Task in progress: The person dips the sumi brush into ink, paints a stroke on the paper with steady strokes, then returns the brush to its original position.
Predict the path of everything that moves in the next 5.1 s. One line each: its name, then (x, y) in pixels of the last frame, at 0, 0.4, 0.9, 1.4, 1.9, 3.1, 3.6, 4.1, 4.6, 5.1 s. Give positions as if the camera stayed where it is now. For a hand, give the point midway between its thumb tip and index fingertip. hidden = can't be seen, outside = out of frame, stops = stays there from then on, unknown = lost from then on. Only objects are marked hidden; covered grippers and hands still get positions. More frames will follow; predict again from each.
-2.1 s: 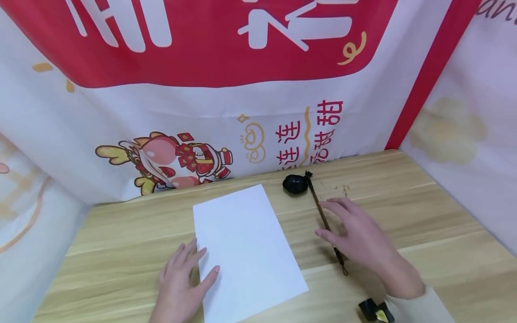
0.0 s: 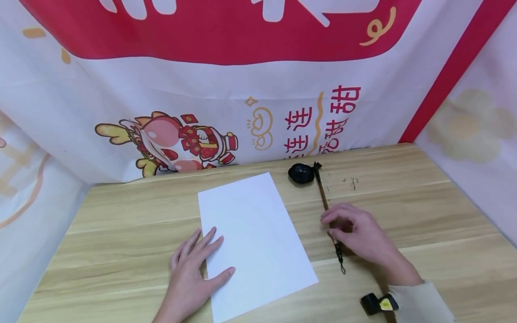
brown sumi brush with black tip: (328, 213) (326, 213) (324, 213) (320, 213) (320, 214) (329, 171) (321, 148) (315, 139) (312, 136) (313, 135)
right hand: (321, 228) (322, 222) (316, 224) (315, 231) (314, 232) (323, 170) (317, 140) (310, 127) (307, 127) (307, 131)

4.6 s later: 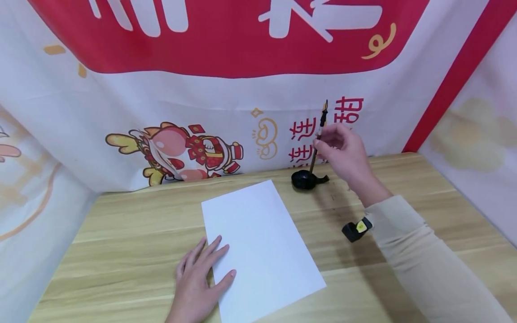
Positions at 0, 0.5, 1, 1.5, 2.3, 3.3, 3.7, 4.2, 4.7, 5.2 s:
brown sumi brush with black tip: (317, 144) (317, 144) (320, 144) (324, 145) (323, 145) (325, 138) (323, 140) (321, 142) stops
right hand: (311, 136) (311, 140) (313, 140) (316, 140) (318, 137) (320, 125) (320, 127) (318, 131) (316, 135) (317, 137)

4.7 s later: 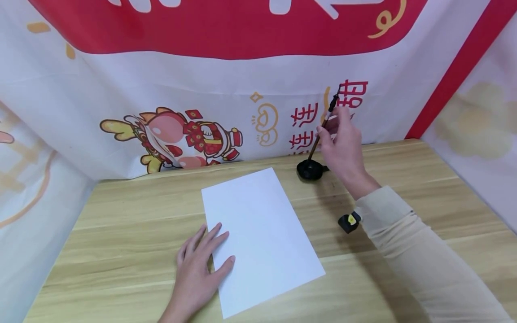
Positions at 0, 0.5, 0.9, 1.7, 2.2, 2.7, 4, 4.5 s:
brown sumi brush with black tip: (322, 132) (322, 133) (322, 133) (336, 129) (333, 132) (331, 133) (335, 131) (336, 133)
right hand: (318, 122) (319, 124) (319, 124) (331, 120) (329, 123) (325, 125) (329, 121) (332, 121)

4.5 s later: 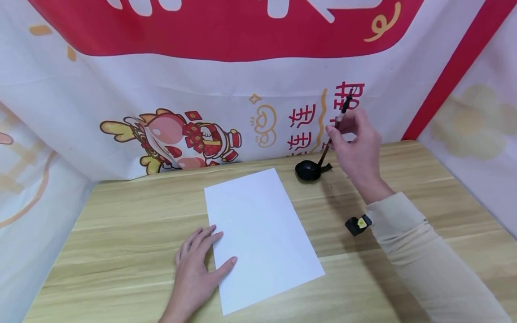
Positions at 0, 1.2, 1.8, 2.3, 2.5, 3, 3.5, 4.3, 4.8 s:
brown sumi brush with black tip: (334, 134) (329, 131) (329, 128) (323, 132) (323, 131) (332, 132) (336, 132) (337, 132) (342, 134)
right hand: (329, 122) (324, 122) (326, 117) (317, 124) (318, 123) (329, 120) (334, 120) (335, 119) (341, 122)

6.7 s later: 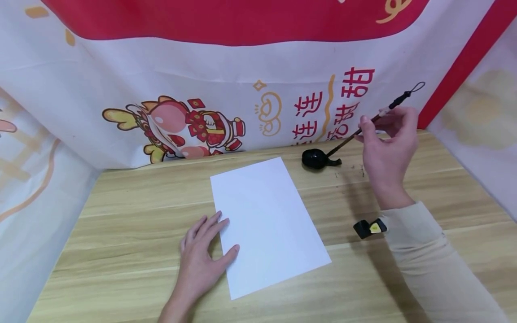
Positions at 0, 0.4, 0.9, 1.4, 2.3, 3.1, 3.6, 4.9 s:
brown sumi brush with black tip: (366, 126) (365, 128) (335, 170) (303, 174) (277, 182) (265, 189) (261, 191) (255, 196)
right hand: (368, 110) (362, 116) (337, 160) (303, 164) (278, 175) (264, 182) (258, 186) (252, 190)

